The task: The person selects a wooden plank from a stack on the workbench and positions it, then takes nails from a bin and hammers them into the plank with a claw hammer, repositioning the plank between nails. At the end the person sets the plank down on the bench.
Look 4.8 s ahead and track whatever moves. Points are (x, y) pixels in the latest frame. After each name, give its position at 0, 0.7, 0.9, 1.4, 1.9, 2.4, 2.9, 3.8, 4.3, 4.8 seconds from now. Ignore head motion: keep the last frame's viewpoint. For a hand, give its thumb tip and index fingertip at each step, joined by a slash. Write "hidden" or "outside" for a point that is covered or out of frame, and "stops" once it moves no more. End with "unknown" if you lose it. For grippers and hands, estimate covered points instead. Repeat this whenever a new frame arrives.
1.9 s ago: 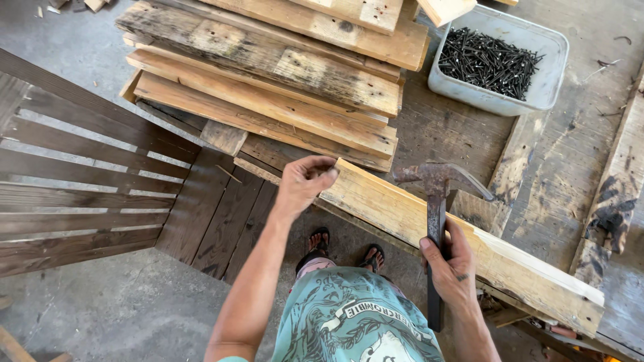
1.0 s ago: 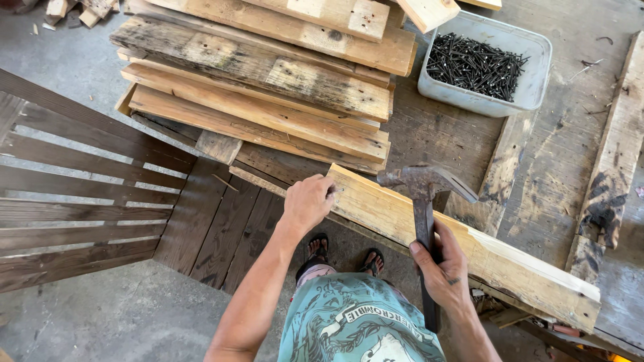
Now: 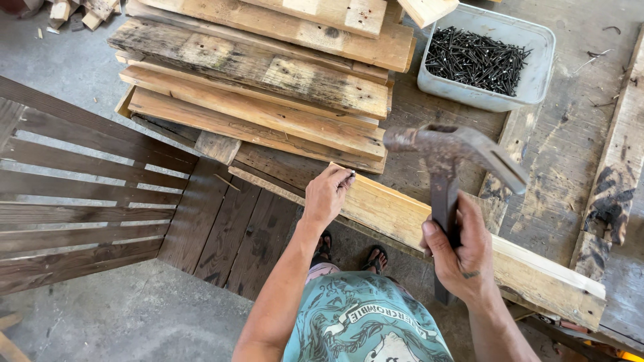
claw hammer: (444, 191) (549, 187) (391, 200) (387, 202) (397, 208) (389, 213) (387, 214) (501, 273) outside (588, 310)
pale wooden plank with an orange edge: (463, 244) (451, 237) (451, 238) (450, 233) (449, 235) (442, 233) (438, 232) (445, 239) (413, 234) (434, 245)
left hand: (352, 179)/(350, 173) (339, 169)/(335, 159) (339, 169)/(337, 161) (340, 168)/(339, 161) (339, 168)/(341, 161) (341, 168)/(343, 160) (340, 164)/(343, 157) (341, 171)/(344, 166) (313, 165)/(315, 160) (305, 160)/(299, 162)
right hand: (428, 225)/(445, 191) (470, 224)/(513, 198) (399, 222)/(403, 196) (394, 230)/(403, 206) (387, 232)/(400, 221) (384, 247)/(396, 245) (381, 244)/(393, 239) (471, 289)/(479, 294) (613, 343)/(625, 344) (556, 314)/(568, 317)

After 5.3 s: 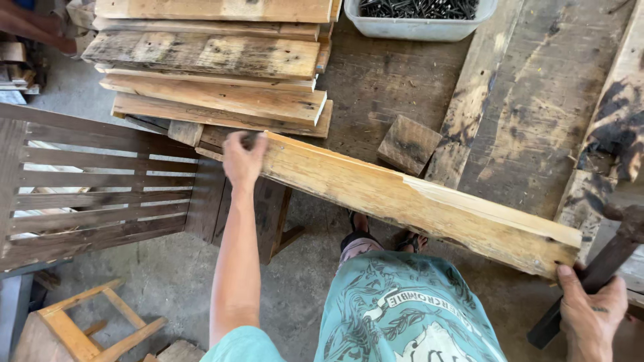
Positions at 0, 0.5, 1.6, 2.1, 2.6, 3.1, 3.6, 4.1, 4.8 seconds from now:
claw hammer: (609, 259) (598, 265) outside outside outside outside outside outside (625, 298)
pale wooden plank with an orange edge: (413, 203) (383, 195) (382, 193) (382, 193) (381, 191) (378, 189) (378, 190) (378, 190) (383, 185)
dark metal nail: hidden (468, 221) (554, 244) (562, 243) (562, 243) (562, 243) (562, 243) (562, 243) hidden
left hand: (258, 133)/(243, 133) (470, 225)/(463, 221) (540, 241)/(536, 237) (530, 262)/(539, 207) (490, 267)/(504, 202) (495, 269)/(506, 201) (497, 265)/(509, 200) (496, 264)/(509, 197) (502, 255)/(514, 190)
right hand: (564, 269)/(580, 275) (549, 263)/(564, 262) outside outside outside outside (589, 340)/(600, 337) (604, 336)/(638, 336) (578, 309)/(588, 319)

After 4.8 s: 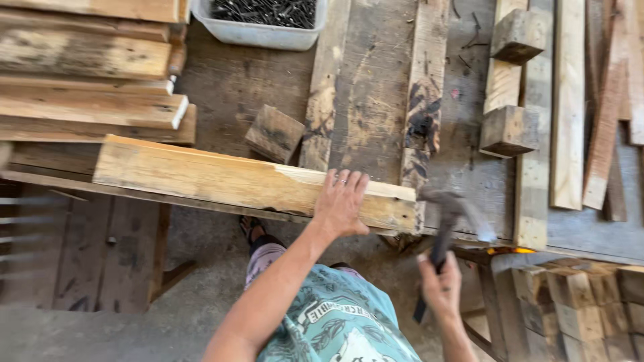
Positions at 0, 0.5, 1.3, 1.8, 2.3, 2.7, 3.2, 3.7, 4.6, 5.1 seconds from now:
claw hammer: (444, 238) (446, 185) (445, 198) (445, 199) (444, 196) (445, 203) stops
pale wooden plank with an orange edge: (257, 184) (278, 187) (278, 199) (278, 197) (278, 191) (279, 189) (285, 189) (289, 185) (278, 179) (302, 179)
left hand: (366, 229)/(364, 173) (232, 208)/(218, 197) (282, 165)/(276, 169) (279, 194)/(253, 174) (257, 213)/(260, 152) (247, 209)/(269, 158) (261, 216)/(287, 162) (256, 215)/(276, 161) (228, 180)/(229, 161) (229, 175)/(226, 158)
right hand: (424, 260)/(431, 266) (438, 195)/(452, 198) (444, 215)/(459, 201) (441, 216)/(454, 204) (438, 212)/(453, 202) (431, 221)/(456, 213) (385, 218)/(416, 214) (385, 216)/(423, 214) unknown

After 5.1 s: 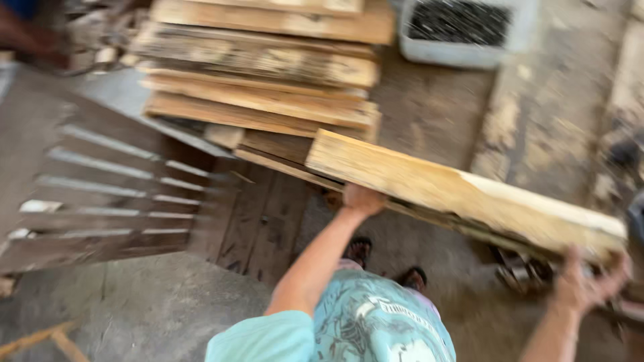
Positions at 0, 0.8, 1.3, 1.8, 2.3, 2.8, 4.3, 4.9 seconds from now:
pale wooden plank with an orange edge: (463, 198) (435, 191) (433, 191) (438, 193) (447, 197) (454, 199) stops
left hand: (390, 183)/(388, 166) (476, 256)/(462, 260) (500, 227)/(487, 218) (501, 226)/(490, 212) (453, 258)/(441, 261) (382, 189)/(377, 178) (473, 36)/(470, 35) (446, 95)/(457, 89)
right hand: (578, 254)/(631, 254) (606, 294)/(635, 294) (562, 317)/(567, 310) (535, 301)/(541, 293) (514, 310)/(516, 306) (487, 292)/(491, 287) (632, 289)/outside (617, 305)/(606, 306)

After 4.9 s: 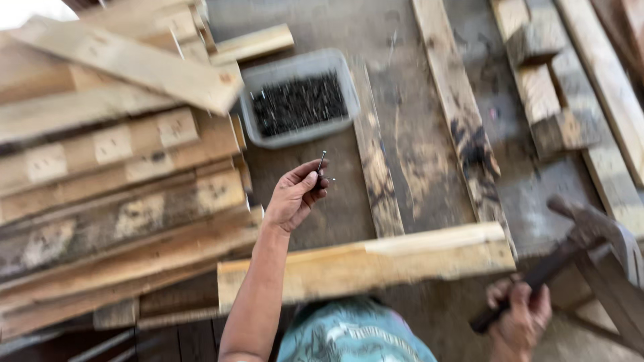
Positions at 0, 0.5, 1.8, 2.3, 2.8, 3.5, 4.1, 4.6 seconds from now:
claw hammer: (563, 253) (464, 316) (442, 329) (488, 343) (473, 342) (474, 335) (559, 352) (499, 322)
dark metal nail: (321, 164) (404, 360) outside (367, 280) (365, 280) (367, 285) stops
left hand: (315, 174)/(321, 164) (394, 356)/(400, 344) (393, 357)/(395, 348) (364, 261)/(363, 258) (370, 264)/(366, 258) (341, 246)/(336, 227) (353, 298)/(334, 236) (354, 300)/(344, 246)
right hand: (524, 285)/(519, 287) (413, 351)/(429, 340) (407, 347)/(416, 336) (465, 358)/(465, 334) (460, 351)/(466, 336) (463, 338)/(468, 317) outside/(538, 332) (491, 348)/(493, 325)

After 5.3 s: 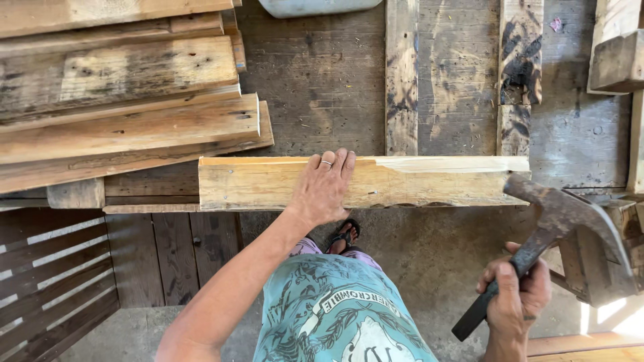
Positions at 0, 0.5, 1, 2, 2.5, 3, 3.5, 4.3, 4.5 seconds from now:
claw hammer: (531, 251) (490, 249) (468, 258) (462, 256) (433, 147) (438, 171) (465, 227) (463, 237) (555, 354)
left hand: (343, 214)/(350, 153) (345, 213)/(350, 155) (334, 204)/(348, 154) (330, 193)/(348, 150) (331, 191)/(348, 150) (336, 205)/(352, 149) (336, 208)/(349, 151) (339, 202)/(349, 148) (341, 202)/(350, 148)
right hand: (506, 263)/(512, 249) (467, 266)/(475, 250) (451, 275)/(456, 258) (442, 275)/(449, 259) (426, 162)/(441, 165) (431, 190)/(442, 184) (449, 248)/(454, 229) (448, 261)/(464, 240) (588, 358)/(597, 319)

